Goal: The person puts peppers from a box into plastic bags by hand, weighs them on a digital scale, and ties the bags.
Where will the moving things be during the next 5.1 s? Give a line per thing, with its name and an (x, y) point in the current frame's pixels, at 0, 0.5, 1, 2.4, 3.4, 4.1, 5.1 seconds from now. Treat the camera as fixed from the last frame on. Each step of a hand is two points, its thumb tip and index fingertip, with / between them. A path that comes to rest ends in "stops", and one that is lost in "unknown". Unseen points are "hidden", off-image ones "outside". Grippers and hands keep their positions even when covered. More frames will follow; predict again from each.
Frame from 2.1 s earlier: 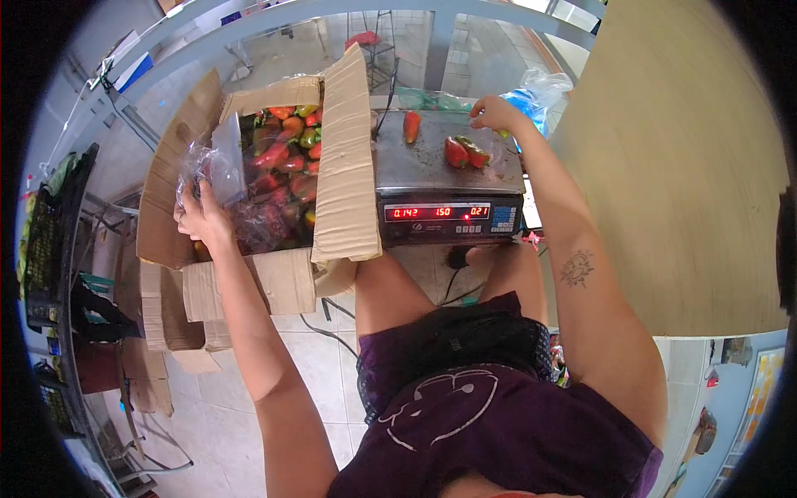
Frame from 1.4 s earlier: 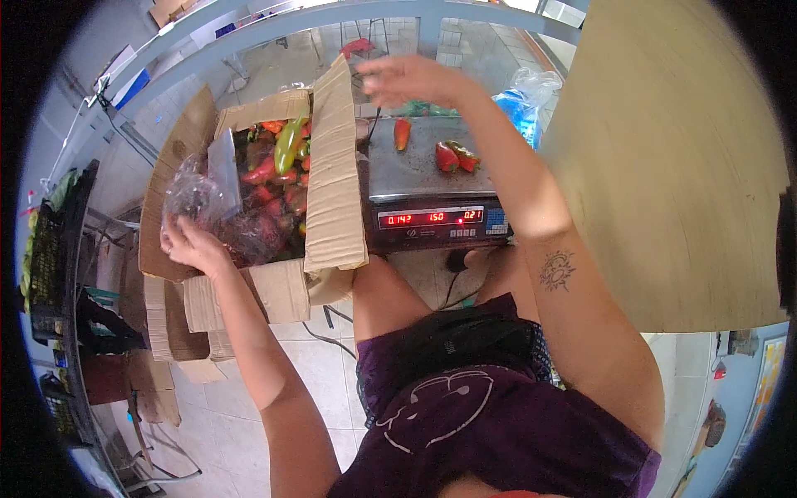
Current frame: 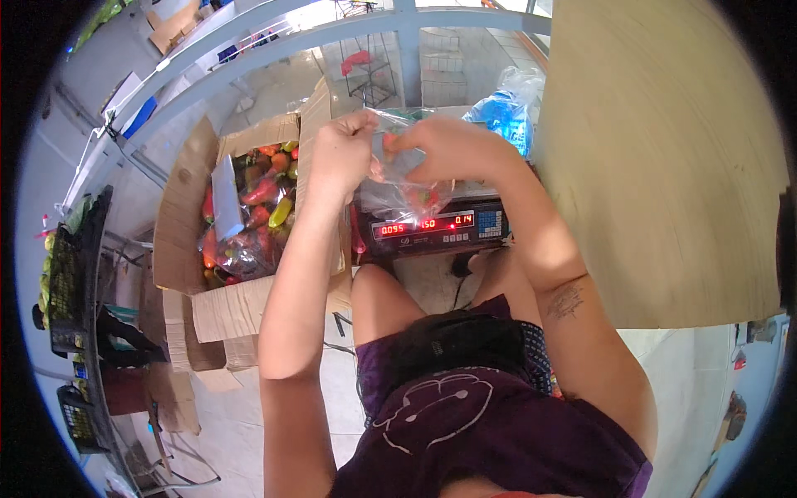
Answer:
clear plastic bag: (401, 172) (388, 185) (420, 178) (346, 195) (398, 187) (406, 196) (431, 181)
plump red pepper: (427, 197) (370, 233) (420, 207) (387, 232) (402, 214) (398, 221) (399, 246)
long red-green pepper: hidden (444, 158) (437, 127) (375, 244) (413, 223) (420, 228) (459, 207)
small orange-red pepper: (390, 144) (390, 144) hidden hidden (386, 153) (407, 205) (408, 227)
left hand: (370, 122)/(378, 119) (366, 119)/(364, 112) (395, 122)/(394, 113) (285, 149)/(299, 136) (358, 145)/(367, 118) (398, 139)/(406, 120) (445, 145)/(447, 155)
right hand: (406, 174)/(406, 154) (446, 173)/(455, 160) (439, 136)/(426, 126) (384, 149)/(393, 136) (404, 175)/(381, 150) (440, 157)/(432, 138) (429, 33)/(418, 48)

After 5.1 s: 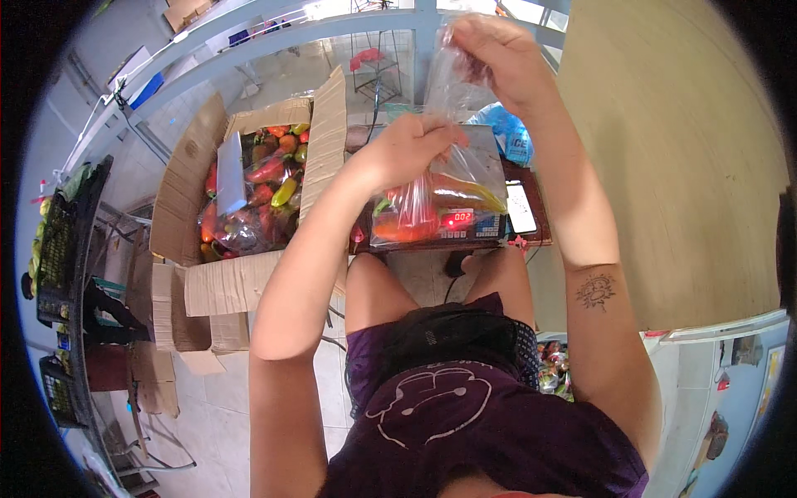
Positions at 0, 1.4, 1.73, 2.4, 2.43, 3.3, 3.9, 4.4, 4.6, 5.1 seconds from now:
clear plastic bag: (442, 168) (415, 164) (470, 209) (469, 272) (458, 277) (445, 271) (534, 145) (488, 161) (515, 249) (430, 223)
plump red pepper: (405, 229) hidden (462, 249) hidden hidden hidden (525, 128) (466, 132) (521, 247) (423, 226)
long red-green pepper: (467, 194) (425, 215) hidden hidden hidden hidden (538, 90) (518, 195) (556, 217) (452, 242)
small orange-red pepper: (417, 209) hidden hidden hidden hidden hidden (567, 158) (522, 149) hidden hidden
left hand: (457, 137)/(457, 148) (398, 165)/(398, 159) (426, 190)/(423, 180) (449, 222)/(460, 202) (451, 227)/(463, 206) (429, 277)/(416, 270) (486, 187)/(499, 183) (424, 206)/(435, 208) (449, 262)/(452, 256) (404, 188)/(403, 194)
right hand: (457, 30)/(444, 43) (450, 214)/(429, 192) (479, 197)/(442, 192) (453, 210)/(430, 212) (451, 209)/(427, 216) (464, 281)/(465, 287) (507, 202)/(499, 237) (474, 202)/(478, 148) (486, 213)/(457, 199) (462, 205)/(470, 207)

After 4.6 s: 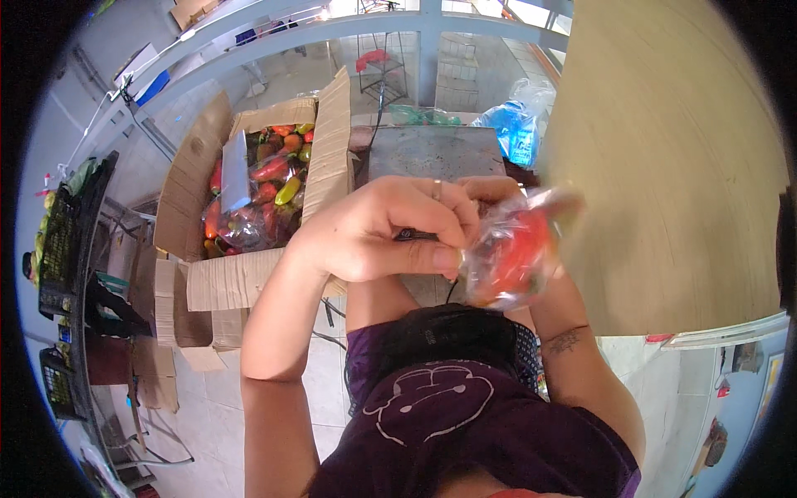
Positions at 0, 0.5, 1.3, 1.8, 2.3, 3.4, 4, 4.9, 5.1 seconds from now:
clear plastic bag: (513, 249) (431, 223) (422, 213) (491, 145) (416, 213) (432, 244) (423, 256) (432, 266) (433, 266)
plump red pepper: (519, 247) (424, 225) (457, 169) (481, 127) hidden hidden hidden hidden hidden
long red-green pepper: (554, 218) (453, 242) (435, 235) (504, 175) (406, 225) (417, 258) (406, 268) (414, 279) (416, 280)
small orange-red pepper: hidden hidden hidden (518, 142) (433, 203) (451, 247) (448, 253) (459, 264) (459, 266)
left hand: (447, 260)/(451, 254) (406, 188)/(405, 194) (416, 188)/(411, 194) (456, 157)/(457, 161) (412, 172)/(412, 179) (431, 202)/(435, 206) (429, 215)/(433, 220) (436, 216)/(438, 219) (436, 220)/(439, 221)
right hand: (486, 213)/(458, 199) (463, 206)/(471, 208) (448, 188)/(455, 198) (465, 181)/(444, 187) (437, 177)/(433, 172) (441, 215)/(445, 197) (436, 227)/(442, 215) (443, 230)/(452, 220) (444, 229)/(453, 218)

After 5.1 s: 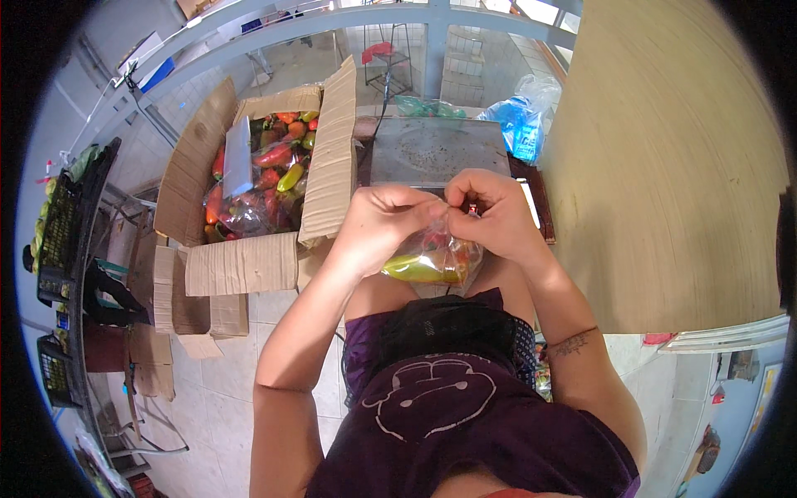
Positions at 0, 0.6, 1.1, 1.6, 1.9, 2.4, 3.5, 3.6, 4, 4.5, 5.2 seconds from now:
clear plastic bag: (435, 254) (428, 252) (434, 246) (440, 254) (448, 258) (454, 264) (450, 280) (446, 279) (442, 266) stops
plump red pepper: hidden hidden hidden (428, 247) (431, 257) (434, 265) (436, 269) (431, 267) hidden hidden hidden
long red-green pepper: (417, 268) (411, 264) (419, 260) (427, 277) (436, 283) (444, 292) (442, 305) (437, 301) (439, 269) (415, 270) hidden
small orange-red pepper: (461, 255) (455, 254) hidden hidden hidden hidden (464, 278) (461, 275) hidden hidden hidden
left hand: (439, 208)/(443, 209) (436, 211)/(435, 206) (440, 212)/(441, 202) (443, 214)/(449, 200) (442, 218)/(450, 210) (453, 220)/(455, 217) (450, 218)/(448, 230) (450, 219)/(445, 231) (447, 219)/(442, 230) (444, 239)/(443, 229) (444, 242)/(446, 238)
right hand: (447, 218)/(456, 206) (446, 219)/(455, 207) (453, 204)/(464, 197) (462, 210)/(467, 205) (466, 212)/(470, 206) (467, 216)/(472, 209) (460, 239)/(465, 226) (455, 240)/(460, 227) (452, 237)/(455, 230) (448, 226)/(447, 221) (454, 265)/(446, 224)

